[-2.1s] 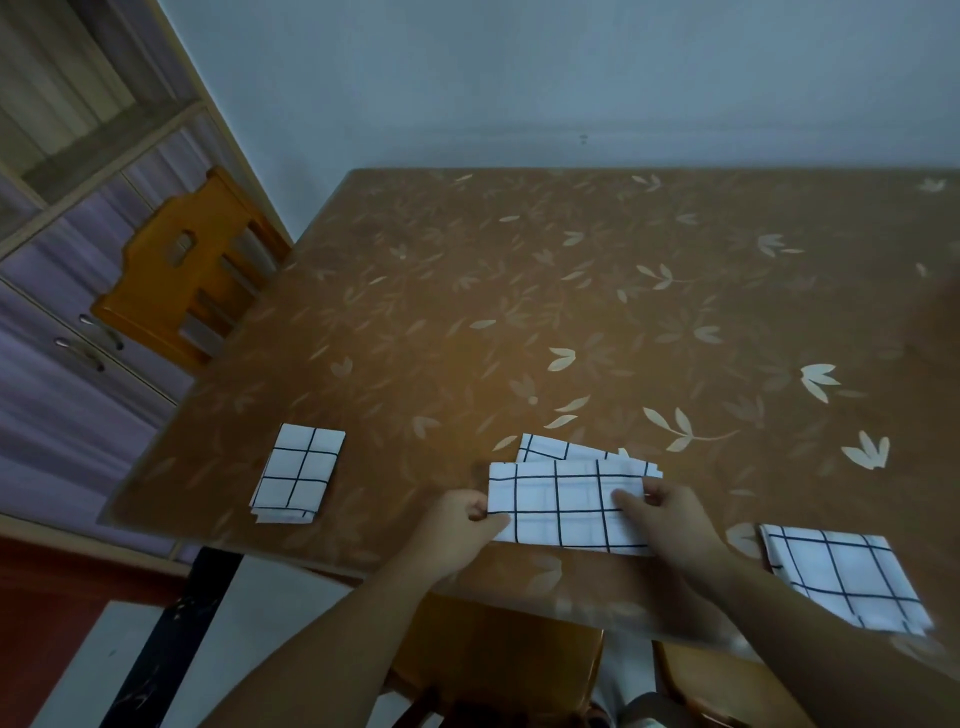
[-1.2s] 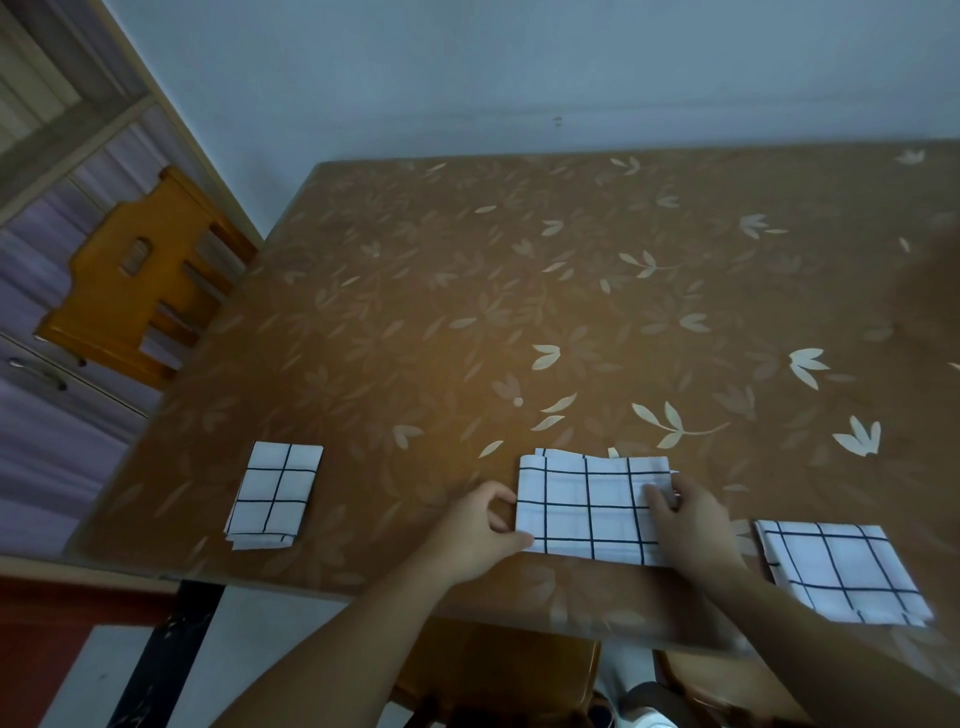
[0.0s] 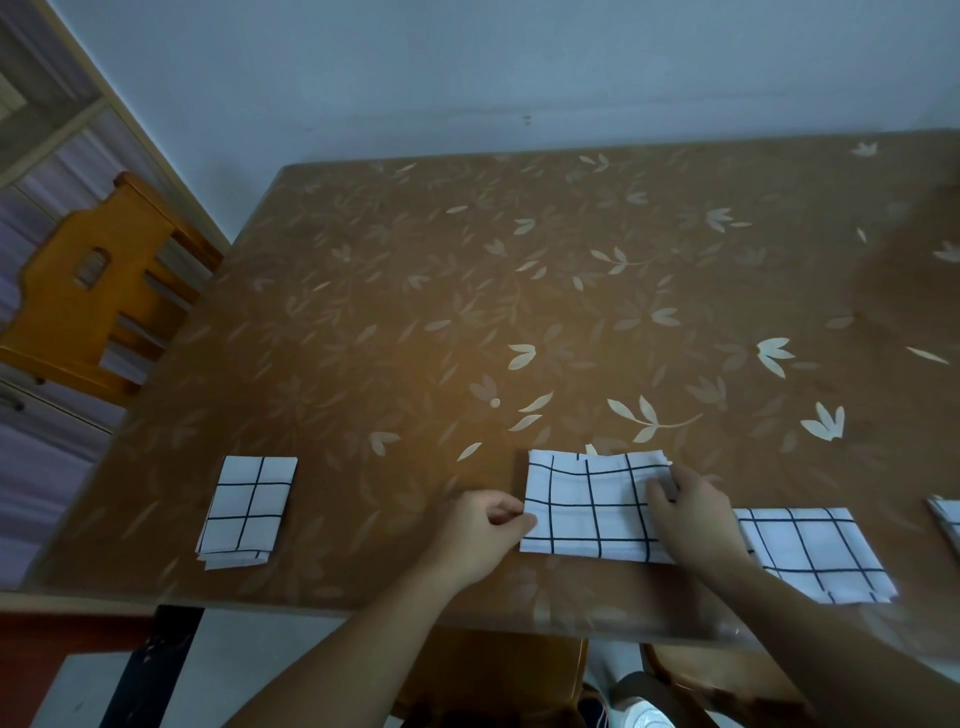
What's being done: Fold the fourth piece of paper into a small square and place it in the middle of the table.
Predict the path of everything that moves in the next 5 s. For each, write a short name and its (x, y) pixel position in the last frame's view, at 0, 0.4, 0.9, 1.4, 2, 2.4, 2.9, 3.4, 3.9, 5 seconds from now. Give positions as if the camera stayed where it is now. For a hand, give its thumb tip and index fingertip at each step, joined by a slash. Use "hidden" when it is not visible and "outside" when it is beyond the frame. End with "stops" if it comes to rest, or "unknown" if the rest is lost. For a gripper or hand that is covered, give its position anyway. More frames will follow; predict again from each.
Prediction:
white grid-patterned cloth: (595, 506) (596, 510) (600, 509) (612, 512) (598, 511) (604, 506) (604, 507) (514, 573) (537, 602) (550, 563)
left hand: (535, 514)/(530, 503) (537, 539)/(525, 554) (536, 515)/(515, 532) (594, 518)/(589, 462) (571, 527)/(558, 458) (559, 520)/(547, 453) (473, 507)/(459, 477) (490, 597)/(496, 491) (527, 545)/(464, 571) (507, 589)/(498, 548)
right hand: (655, 479)/(659, 502) (656, 483)/(661, 505) (659, 485)/(666, 503) (641, 480)/(664, 442) (624, 511)/(635, 459) (582, 575)/(588, 533) (538, 563)/(535, 540) (539, 579)/(539, 581) (556, 531)/(565, 543) (615, 603)/(612, 558)

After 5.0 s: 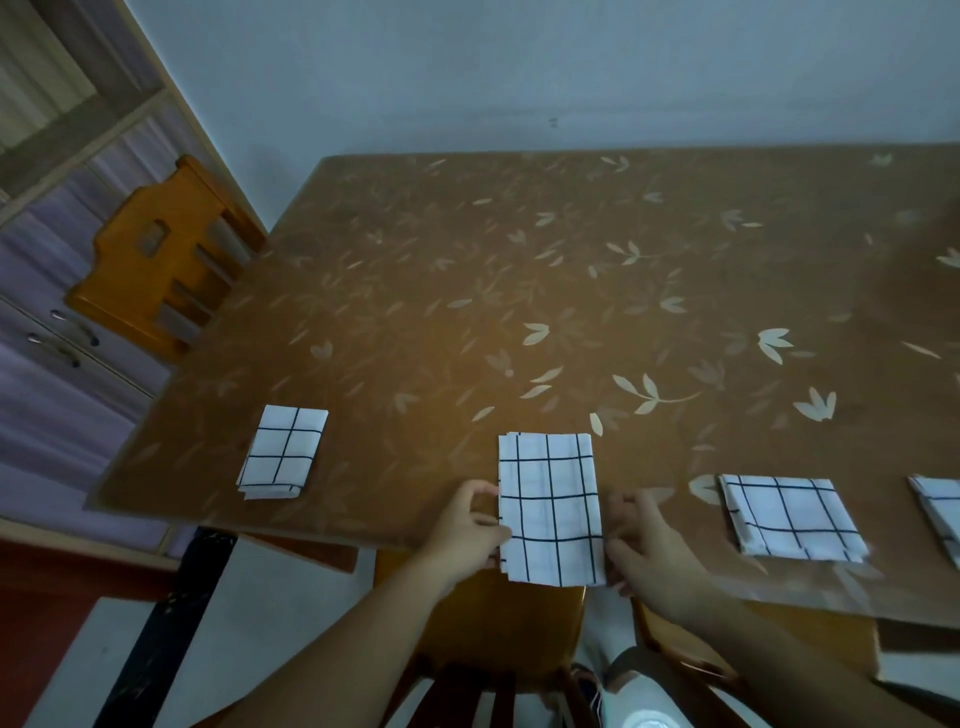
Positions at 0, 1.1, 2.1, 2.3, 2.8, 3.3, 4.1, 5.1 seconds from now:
white grid-patterned cloth: (550, 507) (554, 482) (547, 480) (541, 480) (551, 482) (551, 479) (541, 478) (408, 518)
left hand: (510, 529)/(505, 493) (521, 521)/(524, 503) (521, 496)/(515, 480) (511, 488)/(496, 447) (540, 491)/(539, 442) (538, 496)/(524, 438) (527, 503)/(507, 441) (360, 499)/(374, 493)
right hand: (607, 542)/(606, 504) (589, 514)/(589, 524) (580, 463)/(587, 485) (571, 454)/(581, 476) (573, 453)/(576, 423) (571, 468)/(581, 424) (566, 486)/(576, 462) (429, 569)/(440, 577)

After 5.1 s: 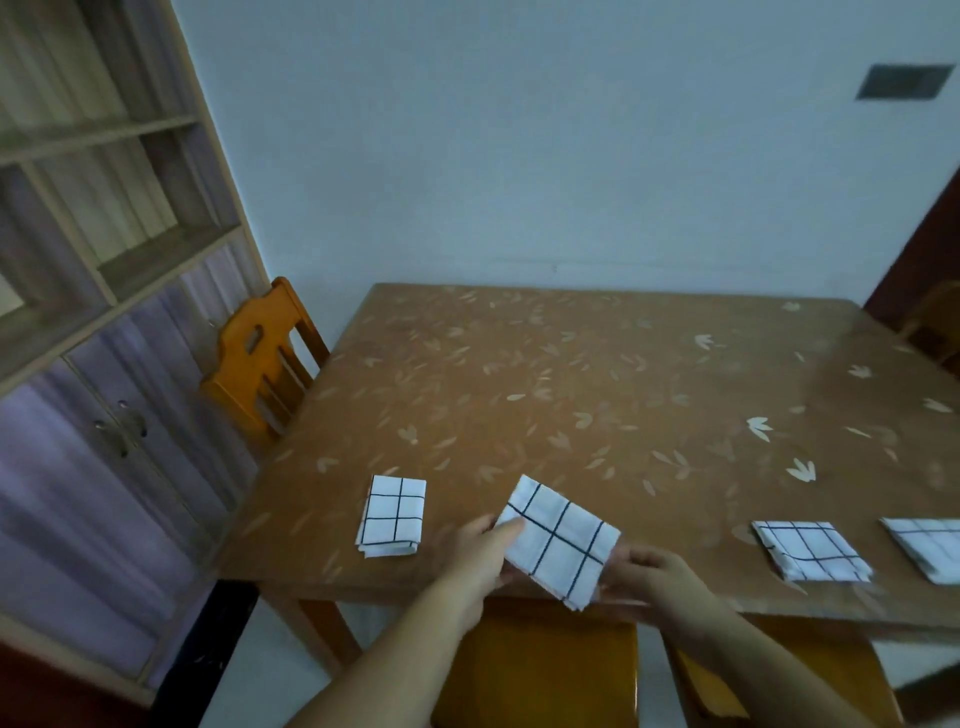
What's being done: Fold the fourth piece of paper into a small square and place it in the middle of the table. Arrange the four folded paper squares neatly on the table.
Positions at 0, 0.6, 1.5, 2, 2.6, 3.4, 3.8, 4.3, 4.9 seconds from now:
white grid-patterned cloth: (557, 542) (596, 527) (600, 519) stops
left hand: (530, 522)/(528, 523) (588, 555)/(593, 562) (419, 538)/(422, 519) (248, 564)/(259, 525) (319, 516)/(320, 493) (363, 529)/(371, 503) (350, 505)/(361, 480) (352, 618)/(361, 572) outside/(486, 726)
right hand: (596, 569)/(596, 581) (633, 513)/(627, 501) (542, 526)/(549, 492) (381, 561)/(409, 507) (409, 520)/(424, 515) (403, 524)/(407, 527) (418, 512)/(440, 488) (531, 634)/(549, 582) outside

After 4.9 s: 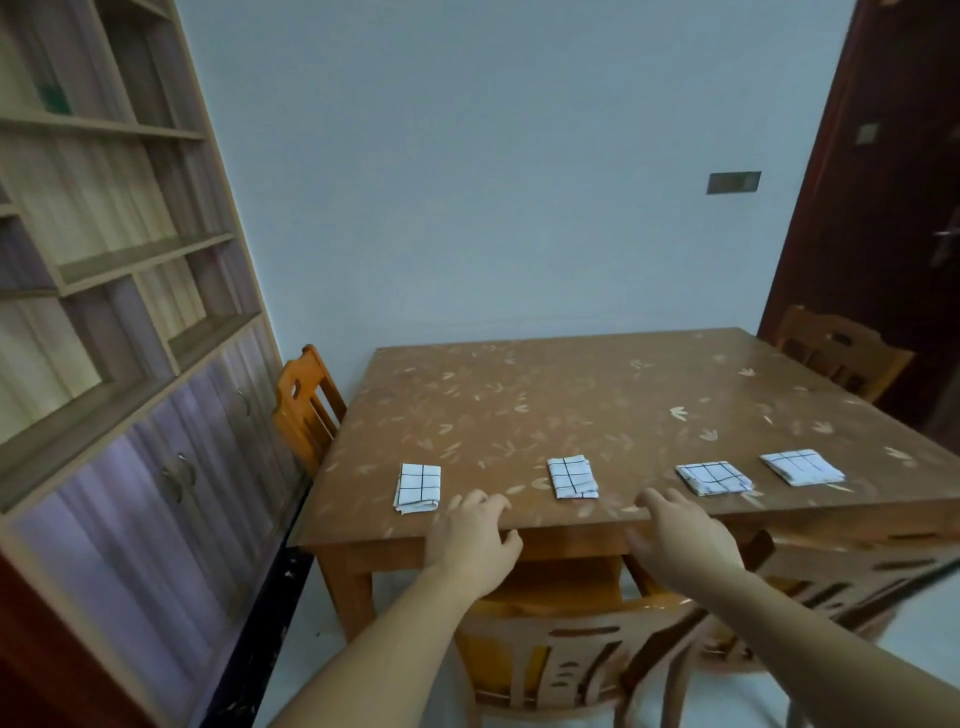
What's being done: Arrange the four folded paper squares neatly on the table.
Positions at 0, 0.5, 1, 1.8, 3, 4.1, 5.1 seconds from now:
white grid-patterned cloth: (571, 477) (571, 477) (571, 477) (566, 479) (549, 483) stops
left hand: (521, 517)/(513, 494) (607, 482)/(592, 465) (564, 456)/(553, 451) (552, 492)/(546, 494) (780, 477)/(777, 465) (712, 450)/(698, 444) (691, 487)/(687, 490)
right hand: (624, 516)/(630, 491) (677, 474)/(677, 454) (619, 452)/(623, 443) (587, 488)/(588, 491) (844, 487)/(851, 479) (770, 440)/(769, 440) (734, 477)/(735, 480)

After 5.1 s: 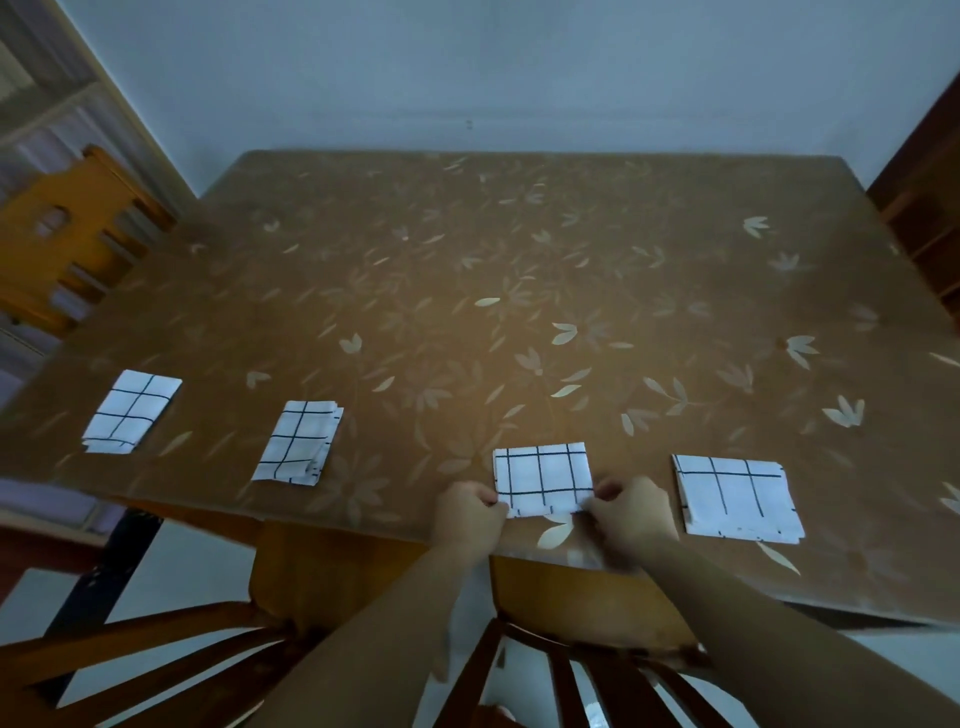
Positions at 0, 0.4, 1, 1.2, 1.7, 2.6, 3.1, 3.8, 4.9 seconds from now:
white grid-patterned cloth: (543, 479) (536, 476) (521, 473) stops
left hand: (502, 503)/(501, 501) (507, 500)/(488, 484) (488, 496)/(487, 478) (525, 490)/(524, 455) (721, 694)/(707, 602) (847, 557)/(826, 495) (761, 510)/(724, 485) (741, 521)/(744, 555) (708, 525)/(697, 499)
right hand: (591, 498)/(591, 502) (575, 488)/(581, 485) (557, 500)/(561, 498) (607, 498)/(618, 489) outside/(929, 659) outside (866, 499)/(871, 514) (802, 479)/(790, 472) (773, 541)/(775, 552)

